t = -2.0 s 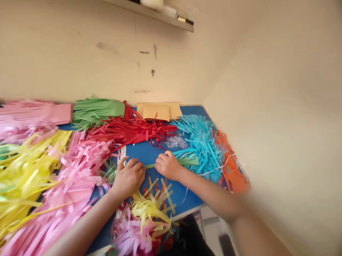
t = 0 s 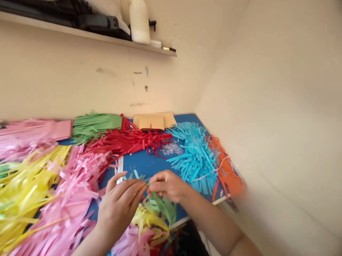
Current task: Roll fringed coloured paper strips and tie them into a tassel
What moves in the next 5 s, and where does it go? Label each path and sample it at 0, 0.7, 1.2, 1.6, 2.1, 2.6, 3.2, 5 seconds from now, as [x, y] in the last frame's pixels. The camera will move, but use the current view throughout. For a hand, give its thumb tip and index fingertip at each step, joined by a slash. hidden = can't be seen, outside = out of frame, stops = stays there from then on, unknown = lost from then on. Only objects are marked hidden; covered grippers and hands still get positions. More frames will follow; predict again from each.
green fringed paper strip: [152, 193] [141, 191] [133, 190] [139, 195] [140, 195] [145, 193] [152, 192] hidden
thin white ribbon: [206, 175] [206, 175] [206, 175] [206, 175] [206, 175] [206, 175] [206, 175] [199, 204]
small clear plastic bead: hidden hidden [163, 160] [151, 185] [152, 187] [151, 187] [153, 188] hidden
right hand: [148, 189]/[150, 191] [166, 158]/[164, 158] [163, 161]/[161, 161] [151, 187]/[152, 181] [155, 185]/[152, 185] [152, 187]/[151, 191] [155, 188]/[153, 192] [239, 165]/[244, 168]

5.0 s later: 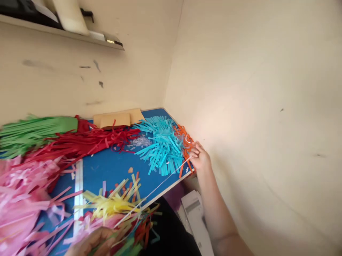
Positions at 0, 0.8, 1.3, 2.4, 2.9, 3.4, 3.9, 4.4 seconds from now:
green fringed paper strip: hidden outside outside outside outside outside outside [100, 217]
multicoloured paper tassel bundle: [115, 213] [115, 213] [115, 213] outside [97, 246] [93, 252] outside [111, 254]
thin white ribbon: [163, 183] outside outside [194, 197] [173, 232] [138, 229] [134, 202] [135, 211]
right hand: [192, 142]/[196, 144] outside/[102, 240] outside/[111, 235] unknown

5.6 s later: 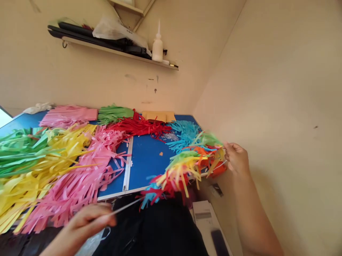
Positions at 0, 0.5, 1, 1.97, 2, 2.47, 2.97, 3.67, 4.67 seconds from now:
green fringed paper strip: [209, 141] [204, 163] [195, 188] [178, 181] [178, 182] [201, 191] [196, 189] [190, 180] [196, 182]
multicoloured paper tassel bundle: [184, 167] [172, 183] [170, 201] [160, 204] [161, 204] [175, 200] [176, 199] [173, 188] [180, 189]
thin white ribbon: [127, 206] [67, 185] [182, 180] [247, 170] [247, 170] [260, 180] [260, 170] [183, 167] [181, 163]
right hand: [222, 142]/[224, 148] [216, 163]/[214, 166] [183, 180]/[189, 186] [316, 157]/[314, 168] [311, 160]/[309, 170] outside outside [187, 171]/[184, 171] [184, 163]/[183, 165]

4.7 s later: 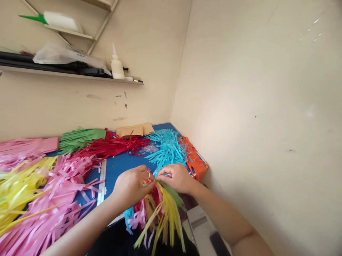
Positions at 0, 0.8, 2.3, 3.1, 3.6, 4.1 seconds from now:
multicoloured paper tassel bundle: [156, 208] [138, 175] [137, 182] [137, 228] [130, 220] [123, 211]
thin white ribbon: [155, 178] [143, 173] [135, 221] [147, 186] [154, 171] [142, 210]
left hand: [153, 180]/[153, 183] [145, 174]/[144, 179] [110, 219]/[116, 203] [143, 187]/[146, 190] unknown
right hand: [157, 178]/[157, 179] [150, 169]/[153, 181] [145, 178]/[148, 184] [150, 183]/[150, 190] [246, 185]/[250, 193] [149, 218]/[148, 179]

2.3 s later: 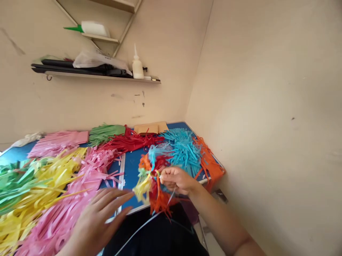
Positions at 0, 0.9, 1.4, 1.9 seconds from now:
multicoloured paper tassel bundle: [154, 179] [154, 224] [148, 215] [142, 206]
thin white ribbon: [152, 217] [163, 184] [168, 169] [158, 207]
left hand: [129, 211]/[134, 196] [160, 184]/[162, 188] unknown
right hand: [162, 177]/[164, 182] [167, 182]/[166, 189] [275, 197]/[280, 207] [167, 218]/[165, 178]

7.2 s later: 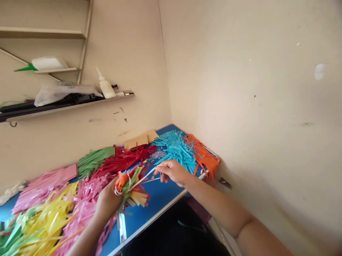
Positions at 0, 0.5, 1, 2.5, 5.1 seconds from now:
multicoloured paper tassel bundle: [130, 188] [141, 208] [151, 204] [170, 204] [164, 176]
thin white ribbon: [143, 178] [141, 208] [143, 192] [169, 199] [161, 168]
left hand: [129, 186]/[127, 182] [147, 204]/[148, 205] [155, 197]/[151, 195] [149, 188]/[151, 192] [194, 223]/[198, 218]
right hand: [153, 167]/[153, 174] [151, 181]/[157, 188] [148, 196]/[146, 198] [164, 198]/[160, 192] [246, 220]/[247, 224]

